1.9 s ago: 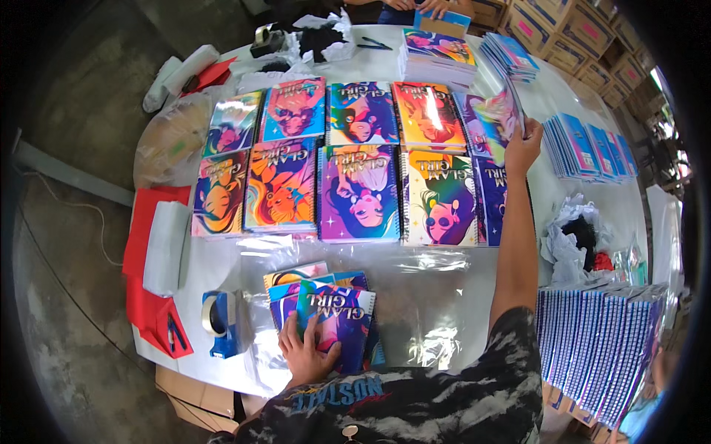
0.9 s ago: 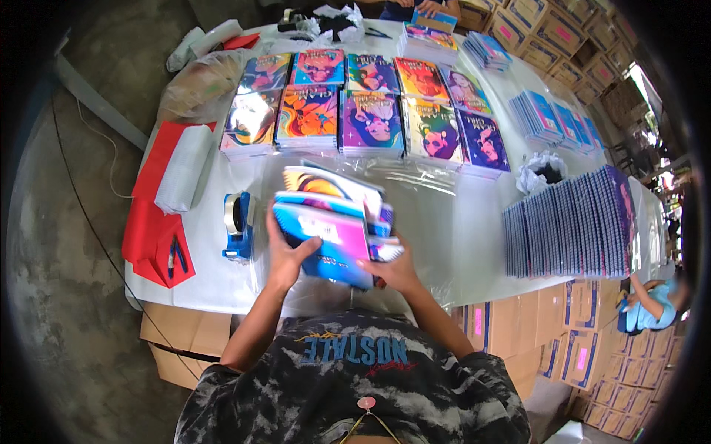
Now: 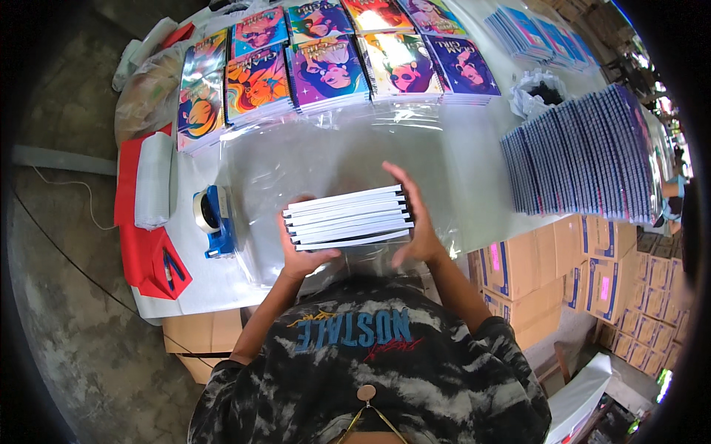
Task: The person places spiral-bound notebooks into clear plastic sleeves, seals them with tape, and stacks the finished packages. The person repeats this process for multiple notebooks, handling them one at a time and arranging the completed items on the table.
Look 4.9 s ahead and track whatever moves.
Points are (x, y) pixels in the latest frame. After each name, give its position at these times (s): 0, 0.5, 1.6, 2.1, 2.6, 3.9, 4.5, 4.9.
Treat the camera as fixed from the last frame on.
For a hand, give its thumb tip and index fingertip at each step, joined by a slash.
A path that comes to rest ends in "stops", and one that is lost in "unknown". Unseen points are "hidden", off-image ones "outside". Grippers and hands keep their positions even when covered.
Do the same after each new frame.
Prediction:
stack of spiral notebooks: (348, 219) (351, 204) (327, 183) (327, 183) (327, 183) (338, 186) stops
clear plastic wrapping sheet: (339, 183) (339, 183) (339, 183) (343, 196) (347, 196) (340, 191) (336, 193) (341, 196)
left hand: (343, 252)/(299, 202) (334, 237)/(325, 218) (265, 197)/(264, 200) (272, 220)/(270, 224) (276, 216)/(272, 229) (352, 215)/(341, 182) (298, 148)/(283, 121) (332, 191)/(318, 162)
right hand: (374, 254)/(391, 175) (364, 224)/(372, 195) (428, 175)/(433, 179) (439, 178)/(443, 176) (441, 181)/(446, 167) (341, 203)/(341, 208) (332, 202)/(338, 202) (332, 202)/(338, 204)

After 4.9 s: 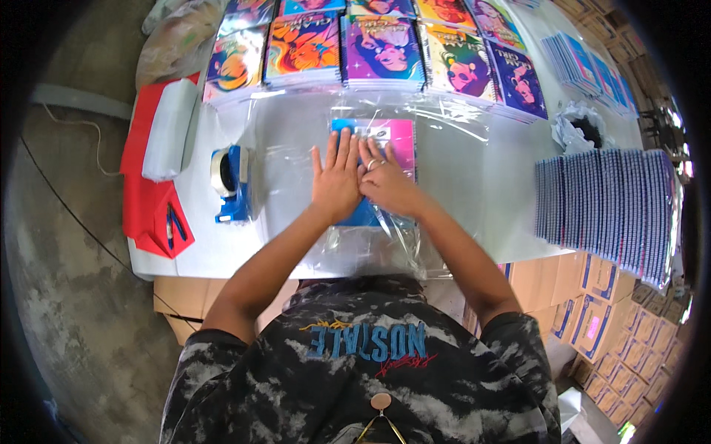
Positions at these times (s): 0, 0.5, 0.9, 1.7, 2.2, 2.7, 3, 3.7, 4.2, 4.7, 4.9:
clear plastic wrapping sheet: (372, 183) (379, 186) (374, 191) (370, 190) (375, 181) (374, 170) (377, 178) (372, 165) (376, 169) (374, 172) (363, 176)
left hand: (365, 176)/(355, 143) (399, 244)/(410, 224) (227, 206)/(227, 204) (358, 175)/(333, 164) (335, 171)/(316, 136) (309, 135)/(334, 130) (213, 150)/(233, 80) (397, 194)/(377, 145) (373, 118)/(352, 64) (328, 199)/(340, 176) (218, 198)/(213, 192)
right hand: (363, 188)/(368, 191) (370, 183)/(370, 182) (376, 200)/(364, 188) (370, 201)/(364, 131) (401, 181)/(434, 134) (430, 144)/(418, 138) (453, 167)/(466, 125) (403, 160)/(435, 131) (386, 181)/(369, 158) (386, 173)/(382, 170) (384, 174)/(383, 176)

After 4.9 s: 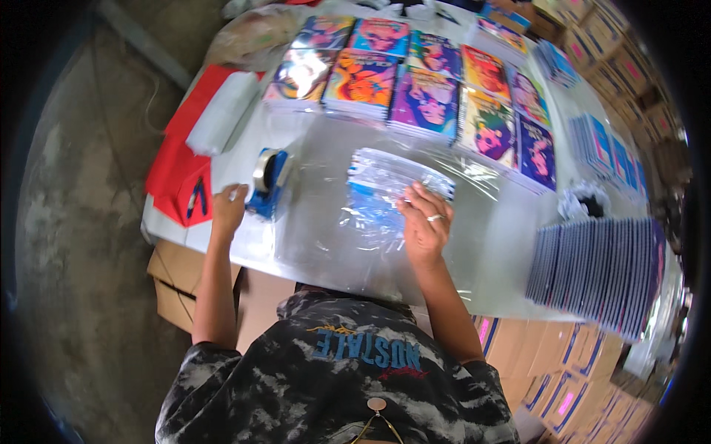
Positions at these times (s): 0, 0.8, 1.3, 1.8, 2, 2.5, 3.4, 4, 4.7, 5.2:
stack of spiral notebooks: (398, 191) (402, 189) (386, 204) (390, 201) (395, 200) (399, 185) (405, 180) (397, 182) (392, 185) (385, 186)
clear plastic wrapping sheet: (391, 200) (401, 198) (382, 212) (393, 181) (396, 193) (397, 185) (410, 172) (394, 186) (389, 193) (385, 189)
left hand: (258, 183)/(254, 177) (396, 199)/(391, 222) (421, 253)/(425, 257) (389, 167)/(363, 158) (335, 65)/(335, 60) (366, 186)/(358, 163) (394, 93)/(396, 87) (372, 219)/(378, 226) (242, 223)/(244, 224) (390, 203)/(380, 222)
right hand: (407, 204)/(407, 205) (411, 203)/(410, 197) (373, 185)/(393, 140) (420, 164)/(434, 155) (539, 127)/(532, 125) (387, 193)/(393, 161) (397, 201)/(397, 178) (408, 198)/(404, 195) (410, 198)/(408, 203) (398, 208)/(409, 177)

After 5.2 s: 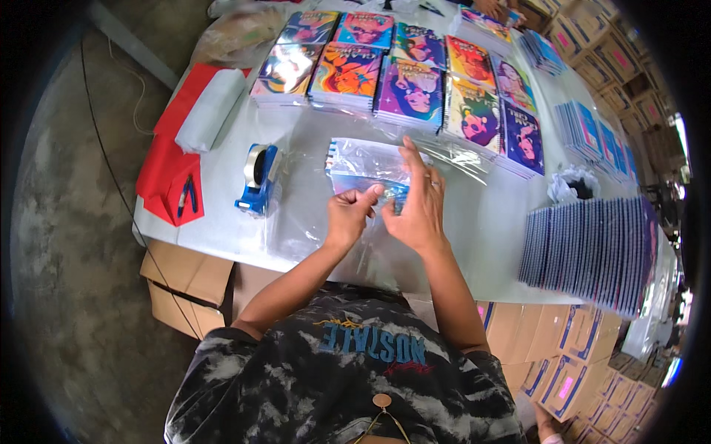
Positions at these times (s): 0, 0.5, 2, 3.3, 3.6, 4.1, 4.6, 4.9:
stack of spiral notebooks: (370, 172) (410, 184) hidden hidden hidden hidden hidden hidden
clear plastic wrapping sheet: (370, 175) (401, 179) hidden hidden hidden hidden hidden hidden
stack of spiral notebooks: hidden hidden (484, 216) (378, 207) stops
orange cover notebook: (348, 73) (348, 73) (348, 73) (347, 69) (388, 96) (386, 181) hidden hidden
purple cover notebook: (410, 91) (410, 91) (410, 91) (409, 90) (421, 83) (535, 107) (501, 203) (387, 210)
yellow-orange cover notebook: (287, 71) (287, 71) (287, 71) (287, 71) (287, 71) (274, 72) (367, 184) (339, 209)
left hand: (375, 190)/(367, 210) (352, 205)/(362, 159) (522, 139)/(513, 134) (364, 105)/(368, 74) (387, 142)/(402, 117) (299, 72)/(279, 69) (338, 186)/(359, 166) (318, 89)/(324, 79)
right hand: (384, 193)/(393, 161) (433, 217)/(452, 168) (518, 237)/(532, 229) (414, 101)/(453, 90) (436, 91)/(453, 80) (570, 160)/(582, 153) (494, 187)/(487, 169) (428, 175)/(442, 161)

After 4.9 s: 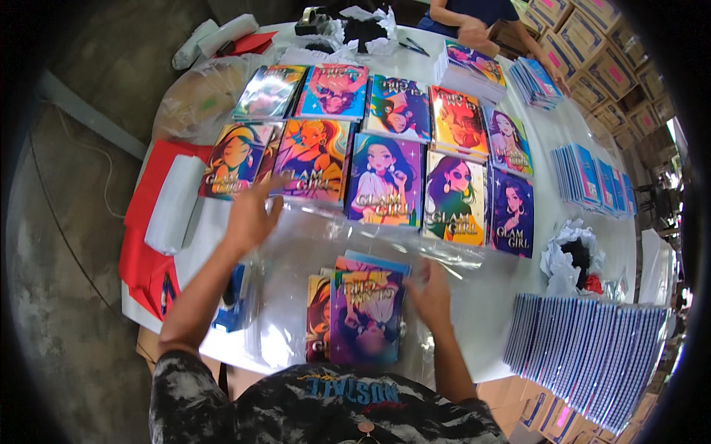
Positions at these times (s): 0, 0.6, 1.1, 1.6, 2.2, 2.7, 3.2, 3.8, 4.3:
stack of spiral notebooks: (360, 311) (360, 311) (360, 311) (360, 311) (360, 311) (361, 308) (356, 318) (358, 324) (360, 351)
pair of pink and multicolor notebooks: hidden (312, 84) (342, 65) (338, 282) (346, 315) hidden hidden hidden hidden
teal and navy cover notebook: (398, 107) (378, 115) (431, 128) (514, 176) (428, 318) (371, 310) (373, 321) hidden hidden
pastel notebook with blue-pink back: (509, 139) (509, 139) (509, 139) (509, 139) (509, 139) (514, 148) (411, 245) (354, 332) hidden
left hand: (279, 197)/(285, 181) (338, 88)/(324, 79) (339, 59)/(335, 65) (294, 303)/(297, 306) (315, 319)/(314, 304) (351, 320)/(330, 283) (288, 304)/(288, 280) (338, 319)/(326, 293) (334, 390)/(316, 303)
right hand: (408, 279)/(424, 261) (385, 121)/(412, 104) (442, 131)/(459, 131) (536, 204)/(547, 176) (448, 319)/(451, 302) (532, 169)/(546, 176) (488, 221)/(480, 211) (374, 329)/(385, 304) (361, 374)/(411, 329)

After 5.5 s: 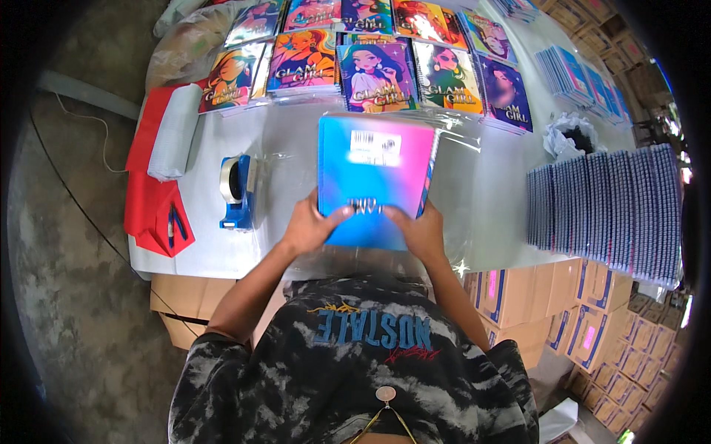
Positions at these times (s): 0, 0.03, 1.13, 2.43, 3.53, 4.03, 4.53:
stack of spiral notebooks: (374, 181) (374, 179) (364, 186) (364, 186) (370, 195) (375, 194) (370, 195)
left hand: (353, 214)/(338, 199) (352, 206)/(337, 199) (296, 178)/(278, 165) (323, 184)/(314, 188) (345, 185)/(347, 148) (244, 209)/(230, 197) (228, 243)/(231, 246)
right hand: (383, 210)/(399, 200) (383, 204)/(397, 202) (454, 198)/(462, 189) (438, 188)/(434, 189) (357, 201)/(361, 204) (367, 210)/(363, 213) (366, 210)/(361, 166)

